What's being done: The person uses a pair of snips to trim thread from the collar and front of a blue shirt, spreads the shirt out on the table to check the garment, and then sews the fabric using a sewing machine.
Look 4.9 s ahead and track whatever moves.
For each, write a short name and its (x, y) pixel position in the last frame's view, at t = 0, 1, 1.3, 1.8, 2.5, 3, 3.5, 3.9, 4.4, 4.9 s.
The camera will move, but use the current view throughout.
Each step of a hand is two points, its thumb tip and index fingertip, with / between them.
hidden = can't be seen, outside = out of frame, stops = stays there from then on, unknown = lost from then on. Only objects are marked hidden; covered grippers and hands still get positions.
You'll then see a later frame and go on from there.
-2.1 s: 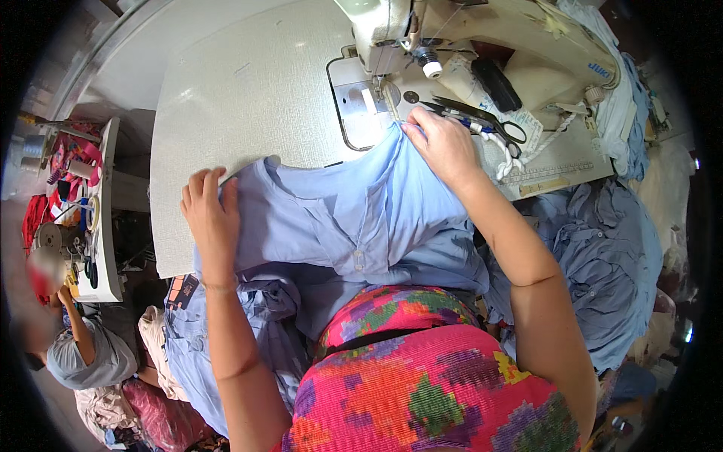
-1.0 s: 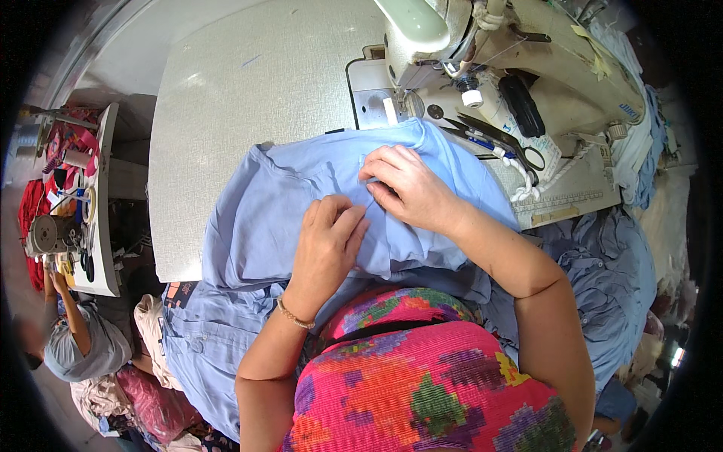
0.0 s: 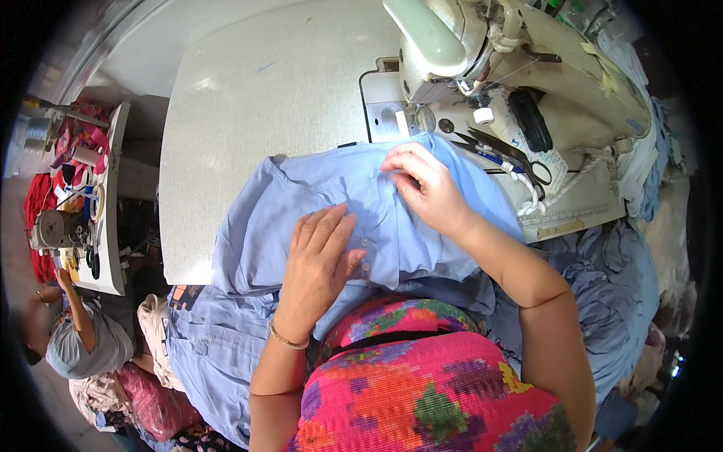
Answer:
left hand: (355, 250)/(349, 222) (341, 195)/(339, 177) (344, 184)/(344, 172) (345, 182)/(344, 173) (387, 280)/(384, 244) (351, 249)/(354, 237) (355, 249)/(341, 224) (361, 244)/(338, 208) (331, 226)/(322, 197) (329, 223)/(320, 191)
right hand: (394, 182)/(386, 172) (369, 178)/(361, 164) (363, 177)/(356, 162) (362, 181)/(362, 173) (353, 187)/(352, 179) (354, 187)/(351, 183) (354, 192)/(354, 182) (354, 196)/(356, 184) (359, 202)/(339, 196) (359, 202)/(339, 198)

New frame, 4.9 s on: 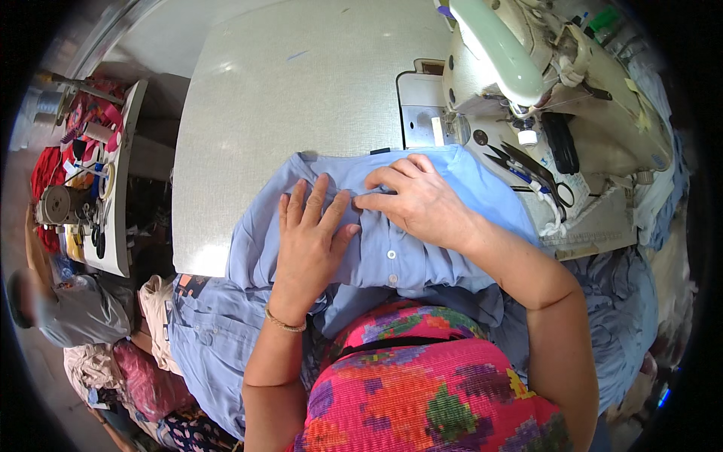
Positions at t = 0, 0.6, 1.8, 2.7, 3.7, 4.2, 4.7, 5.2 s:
light blue buttoned shirt: (382, 229) (385, 228) (399, 229) stops
left hand: (351, 225)/(344, 191) (384, 274)/(387, 248) (421, 255)/(402, 210) stops
right hand: (385, 207)/(364, 200) (411, 143)/(392, 133) (430, 215)/(422, 202) (433, 223)/(415, 203) (423, 206)/(422, 193) (417, 190)/(419, 183) (421, 199)/(419, 191) (415, 210)/(412, 198)

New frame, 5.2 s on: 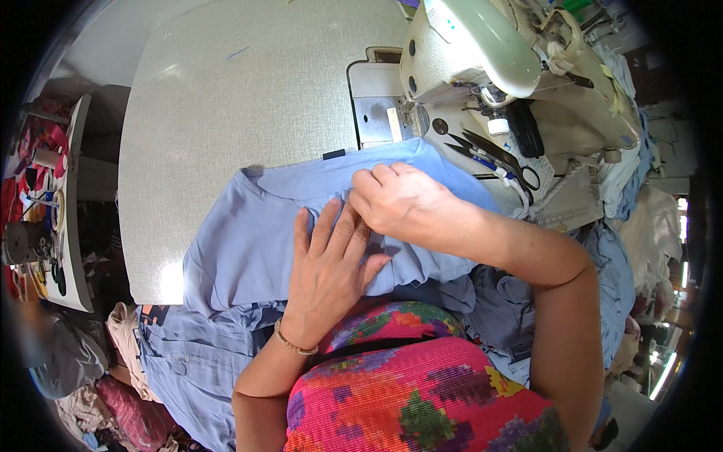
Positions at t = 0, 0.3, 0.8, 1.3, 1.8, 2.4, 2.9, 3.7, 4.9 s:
blue thread snips on white cord: (482, 160) (482, 160) (482, 160) (482, 160) (482, 160) (482, 160) (482, 160) (482, 160) (475, 177)
left hand: (385, 259)/(365, 216) (384, 256)/(365, 213) (364, 220)/(358, 203) (360, 202)/(360, 197) (353, 201)/(353, 197) (341, 203)/(346, 197) (314, 227)/(317, 221) (358, 203)/(355, 194) (347, 205)/(352, 197)
right hand: (376, 210)/(371, 197) (380, 195)/(380, 185) (381, 198)/(383, 182) (379, 198)/(378, 176) (375, 199)/(375, 174) (375, 198)/(375, 174) (377, 199)/(377, 175) (392, 192)/(378, 176) (474, 184)/(468, 161)

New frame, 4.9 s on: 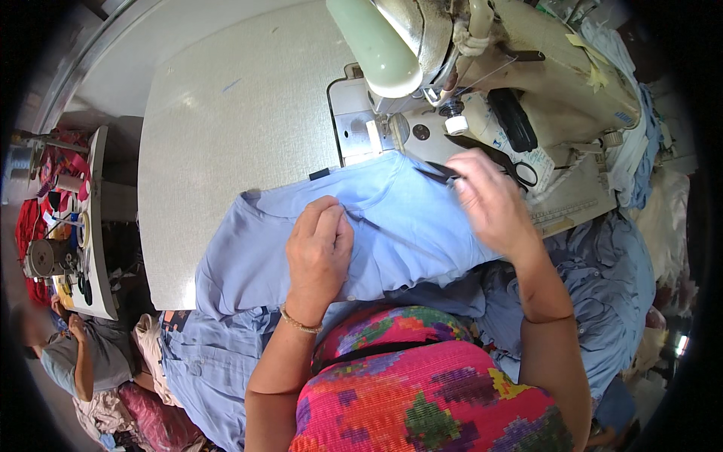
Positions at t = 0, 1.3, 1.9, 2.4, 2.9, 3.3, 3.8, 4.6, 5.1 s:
blue thread snips on white cord: (454, 179) (387, 206) (476, 146) stops
left hand: (337, 216)/(340, 208) (351, 218)/(349, 207) (337, 211)/(338, 205) (355, 241)/(347, 221) (358, 246)/(346, 223) (366, 247)/(351, 221) (391, 258)/(366, 218) unknown
right hand: (455, 186)/(446, 164) (380, 215)/(388, 207) (463, 147)/(463, 130) (413, 191)/(403, 176) (417, 188)/(406, 162) (417, 187)/(408, 157) (416, 189)/(408, 157) (404, 164)/(411, 155) (407, 159)/(410, 154)

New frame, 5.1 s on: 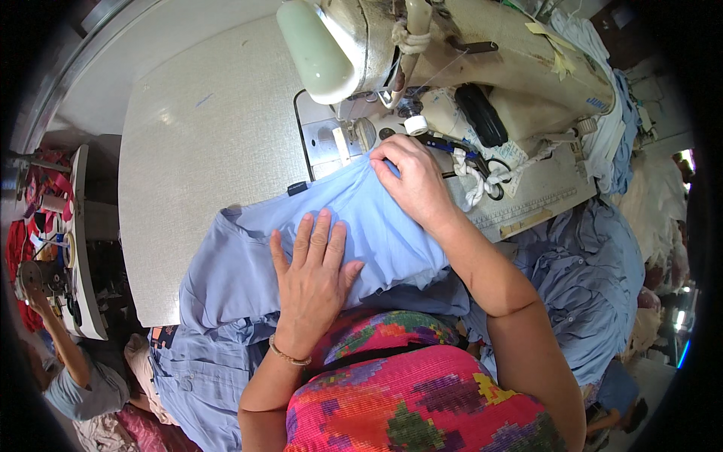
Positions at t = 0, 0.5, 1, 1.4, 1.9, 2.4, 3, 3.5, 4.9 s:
left hand: (360, 261)/(338, 225) (373, 249)/(354, 211) (381, 233)/(362, 194) (379, 233)/(363, 195) unknown
right hand: (375, 164)/(378, 158) (369, 169)/(377, 161) (372, 165)/(377, 157) (377, 166)/(376, 157) (379, 164)/(377, 157) (371, 169)/(373, 163) (373, 164)/(380, 161) (389, 146)/(392, 142) (382, 152)/(388, 146)

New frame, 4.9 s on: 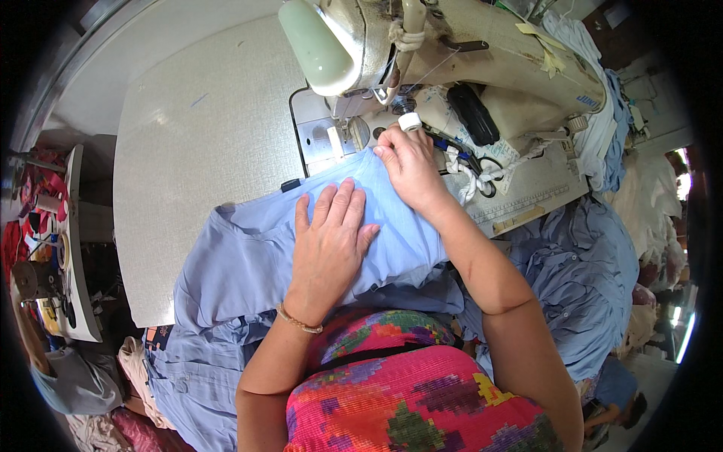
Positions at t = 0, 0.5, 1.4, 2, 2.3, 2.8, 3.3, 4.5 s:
blue thread snips on white cord: (437, 144) (437, 144) (437, 144) (424, 156) (418, 162) (393, 169) (389, 169) (455, 145)
left hand: (375, 228)/(358, 191) (353, 217)/(344, 188) (357, 168)/(359, 162) (353, 166)/(353, 159) (356, 160)/(352, 158) (359, 159)/(354, 157) (359, 159)/(355, 156) (316, 126)/(333, 136)
right hand: (375, 151)/(381, 145) (376, 161)/(364, 150) (406, 151)/(391, 130) (427, 144)/(419, 130) (408, 158)/(403, 141) (380, 183)/(394, 169) (377, 181)/(392, 171) (387, 162)/(380, 141)

